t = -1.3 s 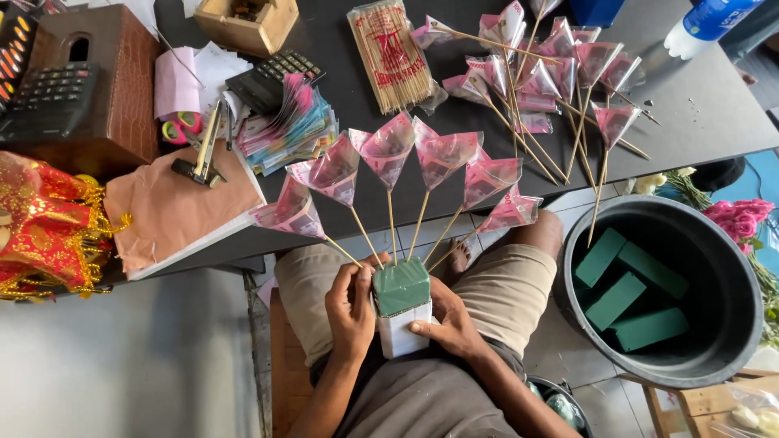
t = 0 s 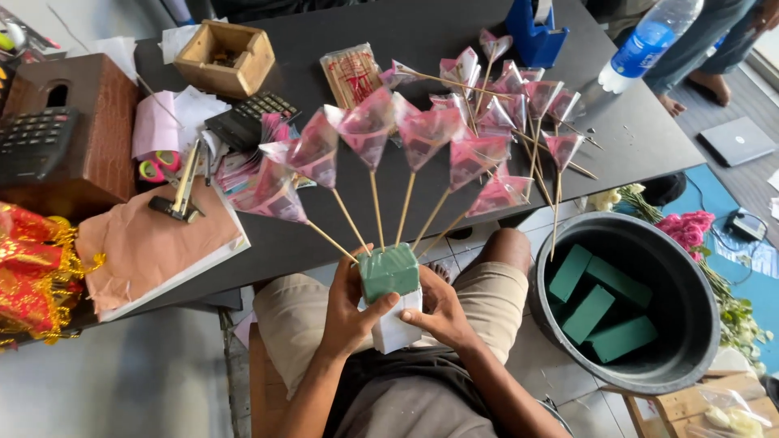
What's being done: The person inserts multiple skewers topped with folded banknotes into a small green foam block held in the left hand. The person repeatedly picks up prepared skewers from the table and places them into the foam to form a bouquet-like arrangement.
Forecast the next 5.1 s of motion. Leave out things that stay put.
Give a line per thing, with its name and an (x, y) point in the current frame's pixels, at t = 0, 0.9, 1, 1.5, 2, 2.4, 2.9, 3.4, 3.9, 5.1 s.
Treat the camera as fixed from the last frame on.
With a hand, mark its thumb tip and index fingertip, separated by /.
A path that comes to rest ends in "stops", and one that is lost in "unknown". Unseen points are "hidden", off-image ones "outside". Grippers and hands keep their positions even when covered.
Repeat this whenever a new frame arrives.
green foam block with white base and fan of banknote skewers: (389, 275) (395, 280) (394, 280) (393, 282) (392, 282) (391, 282) (379, 280) (382, 285) (383, 290) (377, 285)
skewer topped with folded pink banknote: (559, 178) (559, 178) (559, 178) (559, 178) (559, 178) (559, 178) (559, 178) (559, 178) (559, 178) (547, 197)
left hand: (396, 301)/(367, 250) (401, 297)/(384, 264) (400, 298)/(384, 265) (399, 298)/(382, 266) (398, 299)/(380, 266) (395, 299)/(379, 266) (382, 297)/(370, 266) (388, 303)/(371, 270) (390, 308)/(371, 274) (373, 301)/(358, 269)
right hand: (399, 313)/(399, 265) (408, 318)/(400, 271) (407, 318)/(401, 272) (407, 319)/(398, 276) (405, 317)/(398, 273) (416, 317)/(401, 271) (427, 262)/(419, 257) (411, 272)/(412, 279) (411, 276)/(408, 280) (511, 263)/(499, 256)

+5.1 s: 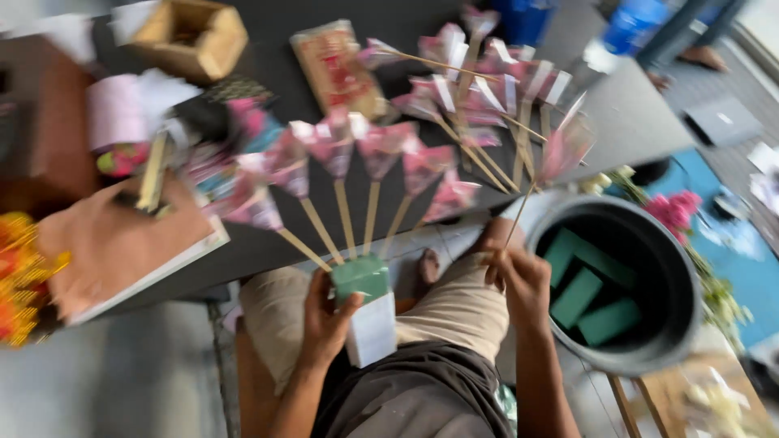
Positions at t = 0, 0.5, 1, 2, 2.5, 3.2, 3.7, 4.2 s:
green foam block with white base and fan of banknote skewers: (360, 281) (368, 290) (374, 288) (390, 290) (391, 297) (385, 298) stops
skewer topped with folded pink banknote: (534, 186) (339, 261) (295, 288) (223, 273) (246, 263) (249, 258) stops
left hand: (356, 298)/(341, 265) (357, 312)/(348, 293) (356, 313)/(369, 282) (293, 290)/(305, 294) (312, 280)/(326, 285) stops
right hand: (497, 255)/(486, 247) (385, 314)/(380, 318) (375, 329)/(374, 321) (391, 338)/(415, 267) (388, 342)/(407, 270) (382, 343)/(397, 274) stops

